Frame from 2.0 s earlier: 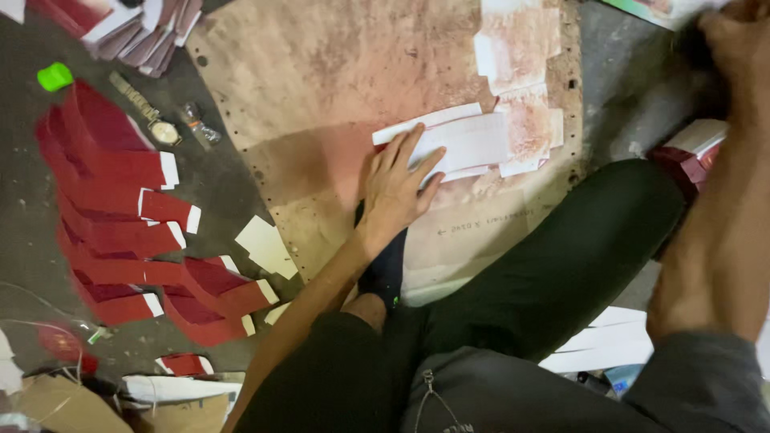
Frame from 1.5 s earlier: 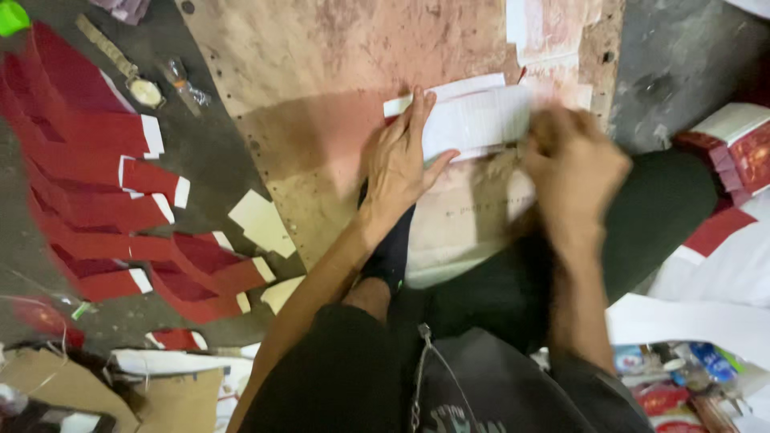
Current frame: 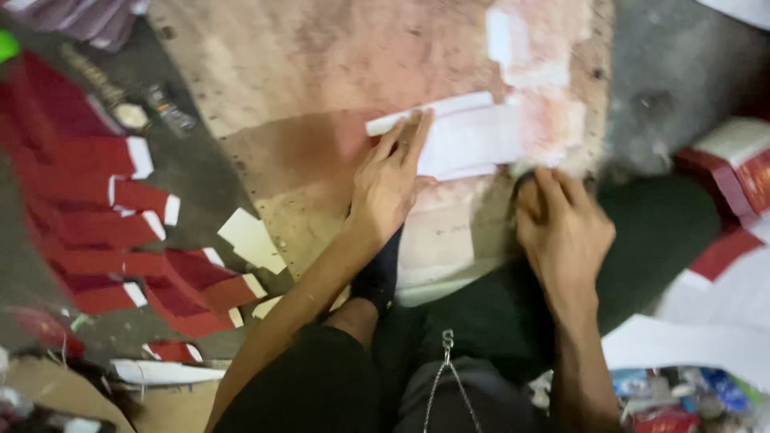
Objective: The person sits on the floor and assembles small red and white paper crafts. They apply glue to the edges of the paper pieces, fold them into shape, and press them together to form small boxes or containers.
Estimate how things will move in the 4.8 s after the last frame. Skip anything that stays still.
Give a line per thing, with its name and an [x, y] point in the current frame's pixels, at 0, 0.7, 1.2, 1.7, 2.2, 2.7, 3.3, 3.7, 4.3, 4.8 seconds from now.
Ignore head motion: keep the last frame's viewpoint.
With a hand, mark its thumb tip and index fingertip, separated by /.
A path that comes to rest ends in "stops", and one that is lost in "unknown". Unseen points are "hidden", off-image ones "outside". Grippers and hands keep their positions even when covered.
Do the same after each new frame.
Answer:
round dark glue dauber: [527, 192] [445, 175] [469, 166] [538, 136] [719, 61] [500, 150] [467, 166] [437, 152] [512, 198] [498, 160]
stack of red and white paper blanks: [448, 137] [439, 143] [434, 145] [436, 136] [434, 145] [424, 153] [432, 144] [421, 138] [431, 155] [419, 151]
left hand: [433, 180]/[430, 106] [397, 181]/[405, 118] [431, 201]/[419, 137] [412, 189]/[439, 158] [407, 189]/[446, 154] [416, 188]/[450, 156] [410, 202]/[406, 134] [412, 194]/[399, 132] [415, 189]/[450, 160] [420, 186]/[451, 154]
right hand: [519, 172]/[530, 147] [436, 167]/[454, 133] [462, 174]/[486, 140] [525, 171]/[533, 141] [715, 53]/[765, 27] [497, 165]/[533, 141] [450, 182]/[485, 152] [431, 172]/[446, 134] [499, 183]/[520, 154] [483, 161]/[522, 143]

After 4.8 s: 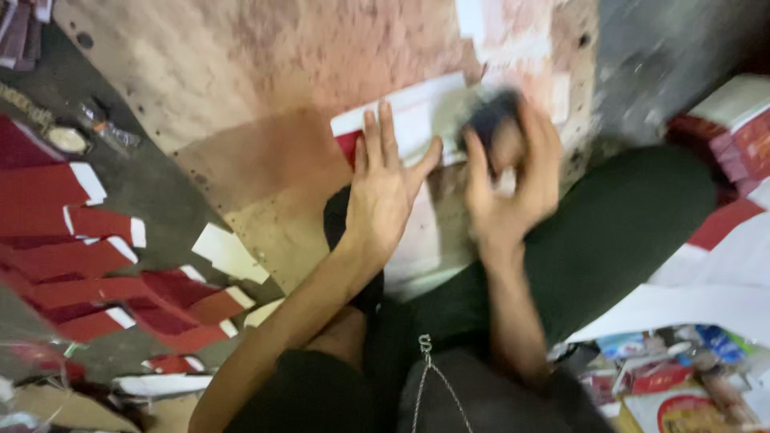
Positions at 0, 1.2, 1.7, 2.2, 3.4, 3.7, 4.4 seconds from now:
round dark glue dauber: [496, 130] [643, 37] stops
stack of red and white paper blanks: [407, 123] [437, 127] [466, 119] [452, 131] [357, 148] [375, 168] [361, 176]
stack of red and white paper blanks: hidden [282, 75] [229, 62] stops
left hand: [411, 162]/[442, 124] [278, 83]/[261, 46] [422, 133]/[434, 74] [415, 131]/[429, 80] [344, 190]/[335, 163] [345, 198]/[341, 164] [344, 201]/[326, 166]
right hand: [479, 132]/[522, 110] [441, 168]/[488, 87] [469, 160]/[523, 99] [505, 164]/[563, 115] [365, 171]/[376, 163] [367, 179]/[381, 162] [399, 192]/[399, 177]

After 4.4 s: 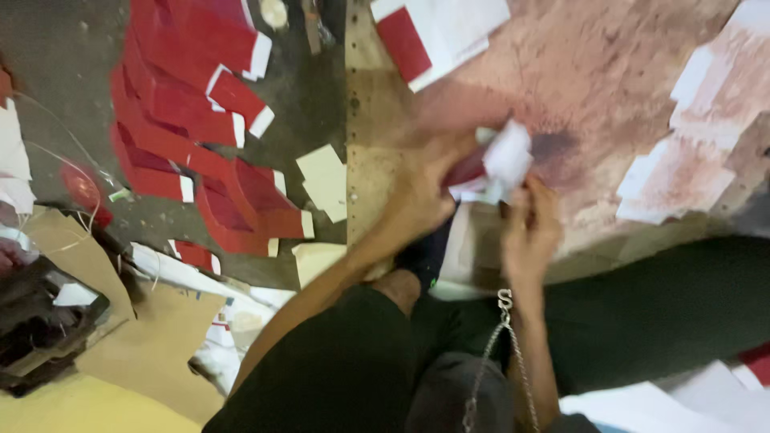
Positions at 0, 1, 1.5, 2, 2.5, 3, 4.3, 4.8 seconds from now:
stack of red and white paper blanks: [487, 166] [454, 165] [459, 156] [472, 167] [481, 174] [462, 162] [473, 168] [478, 172]
left hand: [461, 183]/[462, 144] [438, 183]/[428, 158] [451, 183]/[446, 159] [444, 183]/[433, 184] [454, 173]/[452, 152] [443, 175]/[428, 166] [444, 161]/[434, 138] [446, 163]/[441, 148]
right hand: [518, 195]/[515, 183] [495, 200]/[498, 187] [500, 215]/[495, 195] [508, 200]/[510, 181] [514, 182]/[509, 175] [502, 200]/[505, 183] [504, 188]/[509, 169] [499, 192]/[506, 174]

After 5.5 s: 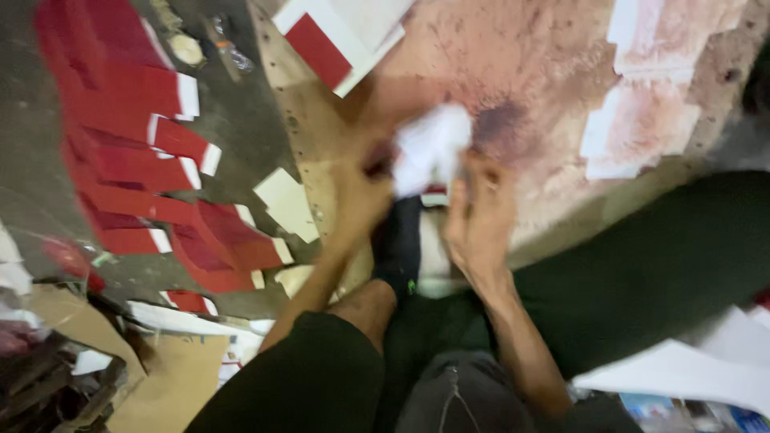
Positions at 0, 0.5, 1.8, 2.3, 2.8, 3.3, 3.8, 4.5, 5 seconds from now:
stack of red and white paper blanks: [427, 150] [412, 132] [417, 159] [413, 139] [426, 123] [424, 160] [426, 139] [418, 152] [424, 150]
left hand: [394, 163]/[391, 141] [405, 172]/[386, 151] [402, 150]/[381, 121] [376, 134]/[360, 107] [402, 142]/[392, 125] [388, 165]/[381, 147] [391, 160]/[381, 141] [396, 133]/[376, 110] [389, 149]/[376, 130]
right hand: [445, 180]/[454, 160] [447, 175]/[456, 156] [445, 171]/[461, 142] [472, 220]/[458, 207] [446, 173]/[454, 141] [447, 178]/[455, 150] [455, 177]/[457, 156] [450, 164]/[454, 142] [449, 178]/[451, 153]

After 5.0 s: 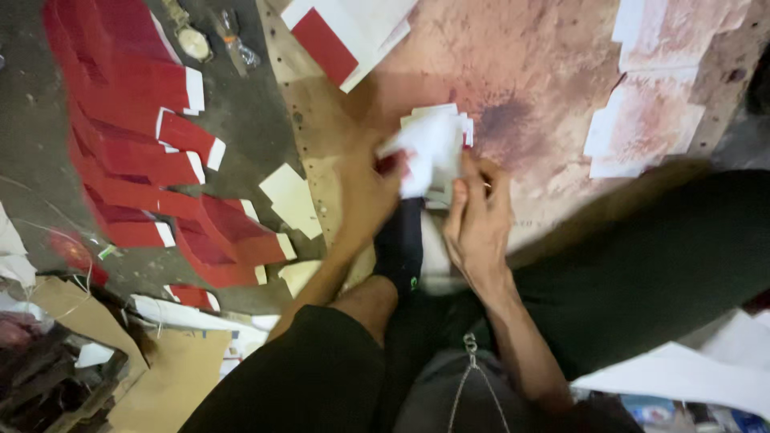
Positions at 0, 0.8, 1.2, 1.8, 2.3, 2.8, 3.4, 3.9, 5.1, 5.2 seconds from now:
stack of red and white paper blanks: [430, 150] [420, 123] [428, 154] [428, 137] [437, 143] [421, 141] [427, 155] [437, 163] [410, 135] [417, 137]
left hand: [396, 150]/[383, 131] [398, 145]/[386, 139] [406, 146]/[386, 121] [401, 145]/[381, 127] [407, 136]/[386, 124] [384, 134]/[376, 128] [398, 155]/[385, 153] [404, 159]/[395, 151] [435, 182]/[435, 144] [440, 187]/[438, 149]
right hand: [455, 178]/[457, 153] [450, 182]/[455, 158] [449, 177]/[456, 153] [445, 190]/[451, 166] [441, 187]/[453, 164] [439, 180]/[459, 155] [432, 193]/[446, 170] [438, 184]/[463, 172] [436, 155]/[443, 117] [433, 144]/[441, 119]

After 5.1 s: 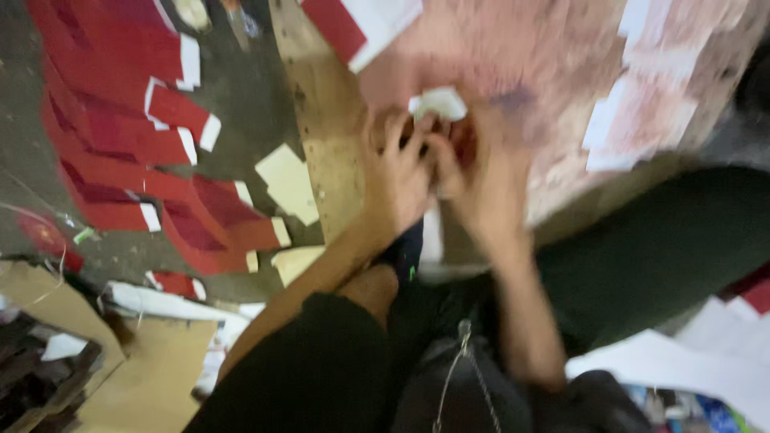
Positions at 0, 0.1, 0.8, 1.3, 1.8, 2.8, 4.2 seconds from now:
stack of red and white paper blanks: [440, 124] [450, 126] [421, 128] stops
stack of red and white paper blanks: [361, 26] [361, 26] [379, 35] [446, 126] [431, 148] [428, 154] [419, 161]
left hand: [441, 174]/[444, 136] [447, 179]/[449, 141] [361, 58]/[340, 26] [403, 142]/[401, 116] [404, 169]/[408, 154] [406, 188]/[403, 173] [401, 159]/[394, 137]
right hand: [450, 147]/[460, 109] [450, 135]/[460, 110] [420, 51]/[448, 16] [473, 119]/[481, 107] [443, 170]/[479, 136] [465, 174]/[471, 157] [464, 178]/[463, 157]

